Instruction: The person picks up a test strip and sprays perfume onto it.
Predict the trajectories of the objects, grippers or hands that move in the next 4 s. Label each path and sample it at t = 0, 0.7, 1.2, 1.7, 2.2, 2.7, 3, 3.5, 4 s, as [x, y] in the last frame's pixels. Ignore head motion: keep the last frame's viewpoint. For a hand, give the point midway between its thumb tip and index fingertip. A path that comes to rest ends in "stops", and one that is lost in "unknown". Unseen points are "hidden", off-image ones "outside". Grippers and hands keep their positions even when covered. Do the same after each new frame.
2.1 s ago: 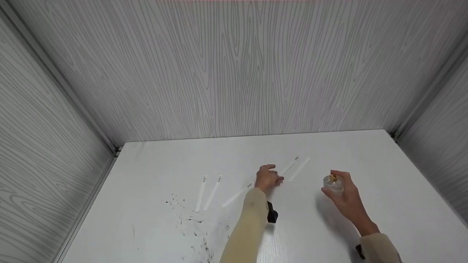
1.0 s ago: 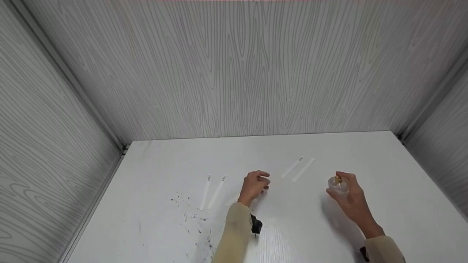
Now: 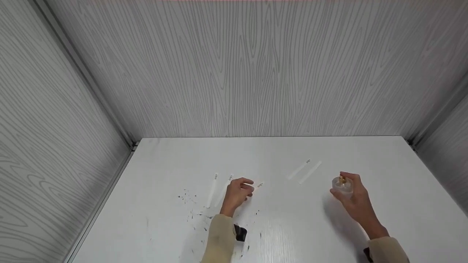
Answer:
white paper test strip: [258, 187] [258, 187] [258, 187] [258, 187] [250, 190] [251, 192] [253, 193] [259, 196] [257, 186]
left hand: [250, 182] [240, 185] [238, 187] [237, 191] [236, 193] [237, 192] [238, 194] [241, 194] [245, 190]

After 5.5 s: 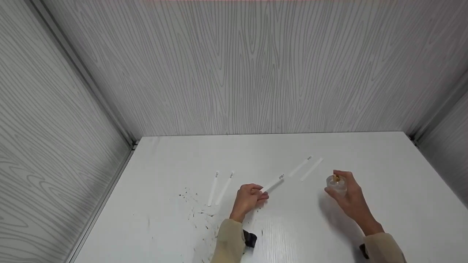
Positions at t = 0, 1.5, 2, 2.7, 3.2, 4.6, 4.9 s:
white paper test strip: [272, 184] [286, 186] [283, 185] [280, 185] [278, 184] [279, 174] [280, 173]
left hand: [260, 187] [276, 190] [272, 190] [269, 189] [268, 188] [268, 176] [268, 174]

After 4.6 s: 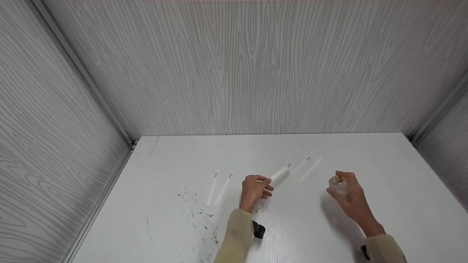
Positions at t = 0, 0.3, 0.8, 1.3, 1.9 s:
white paper test strip: [279, 174] [280, 173] [281, 170] [286, 167] [291, 166]
left hand: [267, 176] [268, 174] [271, 170] [274, 169] [275, 165]

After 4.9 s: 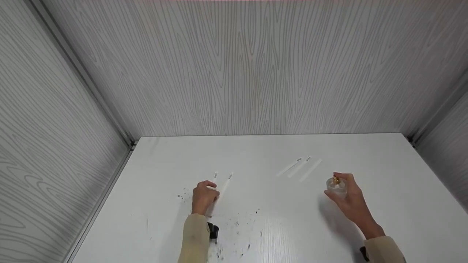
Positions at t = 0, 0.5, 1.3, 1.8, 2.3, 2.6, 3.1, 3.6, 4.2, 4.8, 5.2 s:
white paper test strip: [224, 188] [224, 188] [228, 187] [233, 190] [234, 191] [236, 192] [241, 182] [255, 184] [272, 185] [284, 184] [292, 185]
white paper test strip: [215, 178] [215, 178] [218, 178] [219, 177] [219, 178] [225, 180] [222, 190] stops
left hand: [214, 186] [216, 189] [216, 189] [217, 191] [217, 191] [219, 191] [231, 185] [246, 187] [262, 189] [274, 190] [281, 190]
right hand: [327, 179] [326, 179] [326, 179] [327, 180] [326, 179] [327, 180] [327, 179] [325, 179] [324, 179] [319, 178] [317, 179]

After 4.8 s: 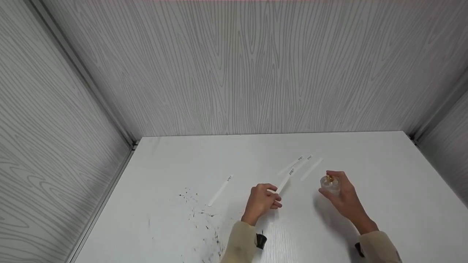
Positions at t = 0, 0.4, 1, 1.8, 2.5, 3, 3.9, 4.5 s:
white paper test strip: [284, 183] [292, 183] [294, 183] [292, 183] [291, 183] [290, 183] [287, 178] [281, 170]
left hand: [275, 189] [283, 189] stops

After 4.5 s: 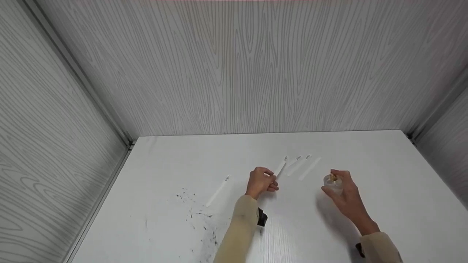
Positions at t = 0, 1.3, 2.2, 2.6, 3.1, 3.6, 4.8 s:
left hand: [272, 173] [265, 162] [269, 170] [258, 175] [240, 180] [222, 182] [208, 191]

